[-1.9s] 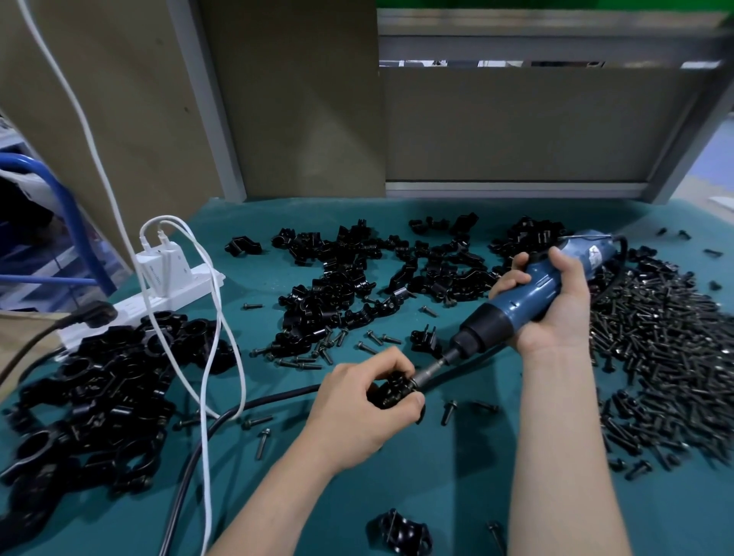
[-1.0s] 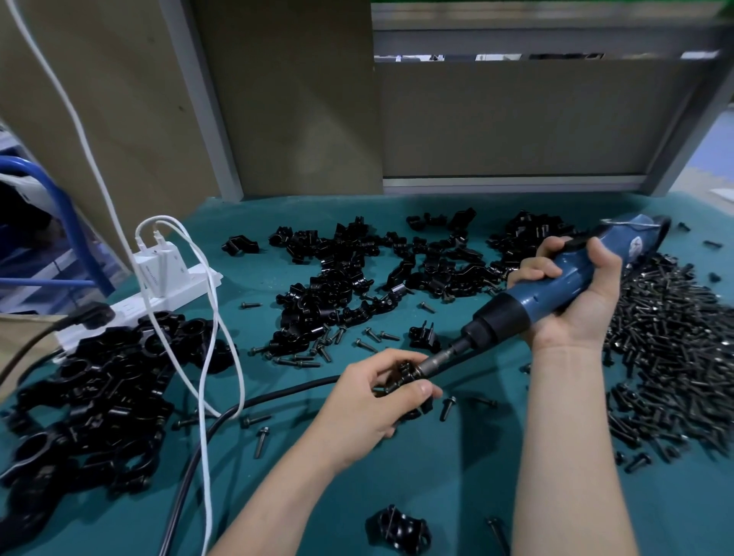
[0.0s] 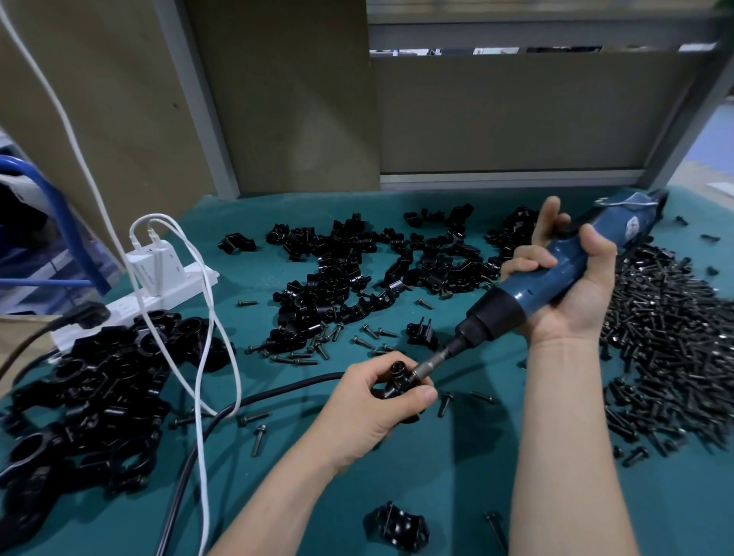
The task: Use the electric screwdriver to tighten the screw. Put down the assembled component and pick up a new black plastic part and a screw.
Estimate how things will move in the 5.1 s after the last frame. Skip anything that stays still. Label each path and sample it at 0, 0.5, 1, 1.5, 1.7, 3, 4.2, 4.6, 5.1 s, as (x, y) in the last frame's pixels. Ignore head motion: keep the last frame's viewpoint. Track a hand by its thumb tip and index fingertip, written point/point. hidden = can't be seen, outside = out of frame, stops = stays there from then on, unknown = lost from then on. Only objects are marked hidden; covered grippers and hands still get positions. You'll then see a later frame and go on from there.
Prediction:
blue electric screwdriver: (530, 290) (520, 287) (525, 289) (521, 289) (519, 289) (494, 336) stops
black plastic clamp bracket: (397, 385) (390, 383) (394, 386) (389, 396) (390, 392) (382, 360) (410, 390) (417, 391) (410, 395)
small black clamp cap: hidden hidden hidden hidden hidden hidden (438, 361) (431, 367) (424, 373)
left hand: (437, 393)/(428, 393) (430, 391)/(419, 396) (439, 404)/(426, 390) (379, 334)/(423, 367) (384, 331)/(422, 365) (410, 364)/(403, 331) (434, 368)/(430, 396) (454, 391)/(438, 375) (451, 414)/(422, 406)
right hand: (572, 231)/(559, 224) (548, 230)/(549, 229) (559, 229)/(555, 229) (549, 227)/(545, 225) (554, 231)/(547, 229) (419, 298)/(431, 296) (434, 384)/(434, 351) (440, 367)/(436, 365) (431, 380)/(437, 373)

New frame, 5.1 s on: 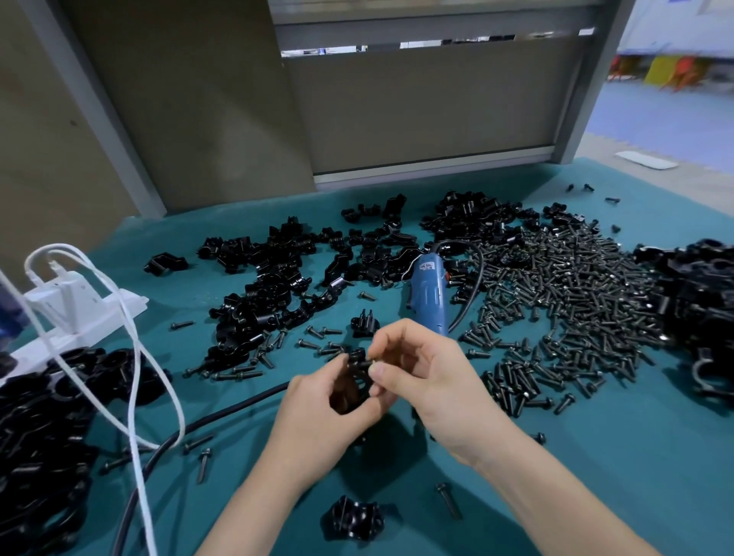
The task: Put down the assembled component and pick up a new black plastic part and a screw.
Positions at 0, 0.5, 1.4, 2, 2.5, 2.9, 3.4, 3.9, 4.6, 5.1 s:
black plastic clamp bracket: (350, 387) (361, 404) (457, 363) (439, 349) (433, 348) (431, 362) (434, 374) (439, 387) (423, 399) (359, 377)
small black clamp cap: (360, 363) (401, 354) (477, 337) (510, 349) (470, 340) (467, 353) (473, 363) (477, 367) (443, 377) (369, 362)
left hand: (390, 398)/(366, 396) (385, 399)/(365, 424) (471, 367)/(470, 381) (451, 350)/(462, 328) (457, 355)/(453, 311) (459, 368)/(457, 326) (459, 379)/(462, 339) (476, 397)/(476, 356) (444, 416)/(470, 346) (379, 388)/(375, 348)
right hand: (369, 369)/(370, 361) (388, 382)/(379, 387) (454, 357)/(458, 325) (503, 335)/(495, 316) (479, 348)/(464, 316) (464, 364)/(462, 325) (460, 370)/(463, 327) (465, 383)/(456, 337) (435, 395)/(450, 372) (583, 260)/(556, 263)

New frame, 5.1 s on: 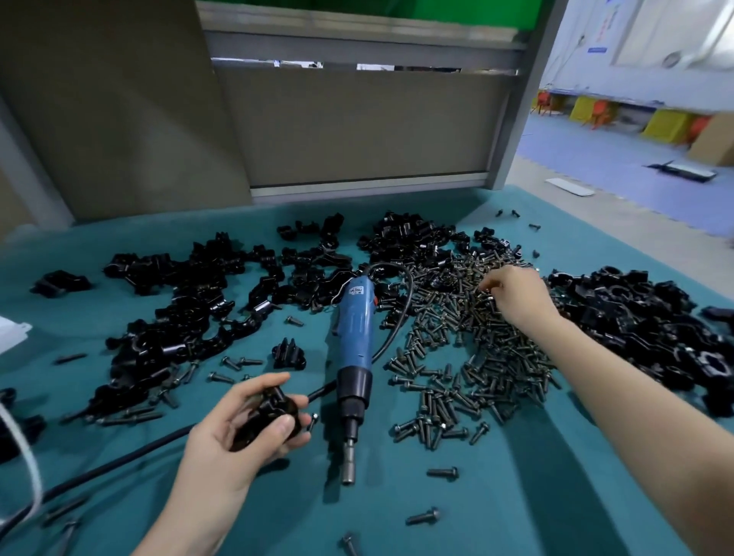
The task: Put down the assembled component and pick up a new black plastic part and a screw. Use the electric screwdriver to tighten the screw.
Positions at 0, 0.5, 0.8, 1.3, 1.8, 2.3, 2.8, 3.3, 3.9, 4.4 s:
blue electric screwdriver: (356, 350) (356, 350) (356, 350) (356, 350) (356, 350) (356, 350) (351, 340) (379, 261) (396, 285) (383, 283)
black plastic clamp bracket: (266, 420) (260, 416) (263, 421) (269, 423) (266, 418) (267, 417) (261, 411) (256, 403) (254, 413) (252, 411)
dark metal screw: hidden hidden hidden (284, 378) (280, 389) (282, 393) hidden hidden hidden hidden
left hand: (287, 431)/(287, 386) (277, 419)/(278, 387) (278, 413)/(284, 383) (289, 419)/(292, 379) (290, 414)/(297, 374) (298, 423)/(304, 384) (287, 409)/(288, 378) (273, 402)/(276, 371) (295, 415)/(284, 370) (288, 412)/(276, 371)
right hand: (504, 286)/(481, 288) (484, 280)/(475, 286) (485, 287)/(483, 286) (275, 387)/(284, 376) (277, 392)/(291, 393) (281, 381)/(288, 397) (317, 355)/(368, 321) (373, 219)/(355, 210) (406, 228)/(406, 235) (390, 229)/(391, 236)

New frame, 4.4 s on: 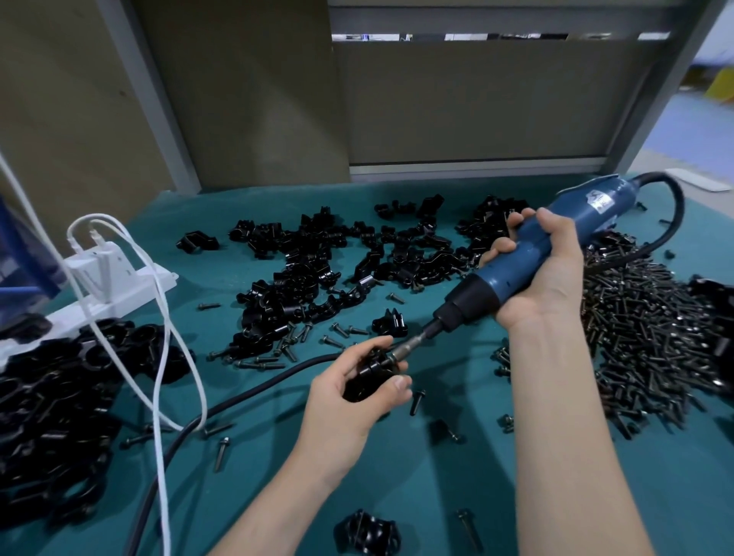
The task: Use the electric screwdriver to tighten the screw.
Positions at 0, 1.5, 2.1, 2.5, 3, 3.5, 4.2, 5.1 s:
blue electric screwdriver: (516, 268) (499, 270) (497, 272) (499, 278) (510, 293) (515, 293) (528, 295) (528, 302)
black plastic clamp bracket: (370, 376) (371, 376) (374, 379) (378, 382) (374, 383) (371, 385) (373, 373) (361, 365)
left hand: (402, 383)/(394, 343) (399, 381)/(402, 352) (409, 389)/(395, 356) (410, 388)/(402, 365) unknown
right hand: (525, 211)/(527, 219) (514, 214)/(516, 213) (513, 219)/(513, 217) (521, 226)/(517, 223) (550, 246)/(531, 225) (550, 257)/(534, 242) (559, 253)/(546, 244) (551, 264)/(536, 257)

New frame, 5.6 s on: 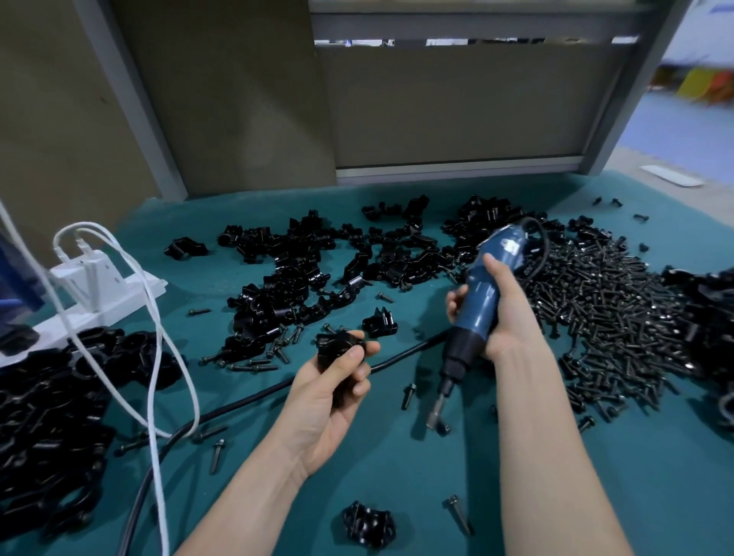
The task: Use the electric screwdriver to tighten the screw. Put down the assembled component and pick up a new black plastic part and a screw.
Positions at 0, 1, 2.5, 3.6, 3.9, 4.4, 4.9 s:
blue electric screwdriver: (478, 310) (446, 343) (446, 343) (486, 279) (488, 290) stops
black plastic clamp bracket: (339, 358) (358, 367) (348, 371) (363, 378) stops
left hand: (362, 355)/(366, 339) (376, 354)/(372, 342) (344, 337)/(363, 348) (364, 348)/(381, 351) (371, 353)/(374, 361) (374, 357)/(378, 359) (373, 355)/(374, 365)
right hand: (474, 256)/(464, 279) (359, 246)/(349, 245) (360, 344)/(369, 342) (516, 218)/(480, 221) (518, 240)/(497, 241) (504, 242)/(497, 242) (508, 239)/(499, 236)

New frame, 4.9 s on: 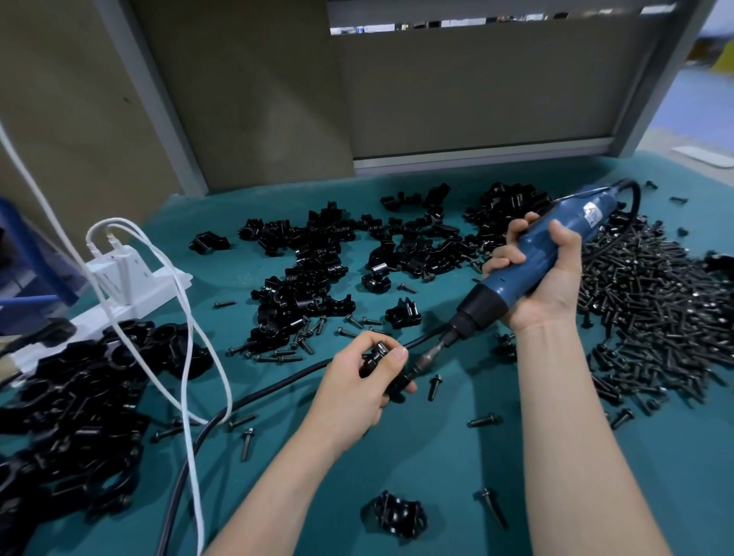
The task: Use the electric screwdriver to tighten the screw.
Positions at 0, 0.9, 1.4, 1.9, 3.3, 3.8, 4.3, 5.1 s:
blue electric screwdriver: (516, 276) (509, 271) (507, 270) (502, 270) (521, 286) (500, 300) (483, 309) (468, 323)
black plastic clamp bracket: (385, 369) (383, 368) (382, 368) (380, 368) (407, 406) (309, 414) (78, 351) hidden
left hand: (398, 346)/(400, 355) (395, 343)/(393, 357) (392, 343)/(391, 357) (391, 342)/(388, 356) (425, 370)/(450, 407) (341, 374)/(351, 367) (98, 354)/(95, 326) (283, 245)/(282, 234)
right hand: (539, 224)/(529, 222) (545, 219)/(521, 210) (540, 221)/(517, 211) (535, 222)/(512, 213) (543, 237)/(527, 229) unknown

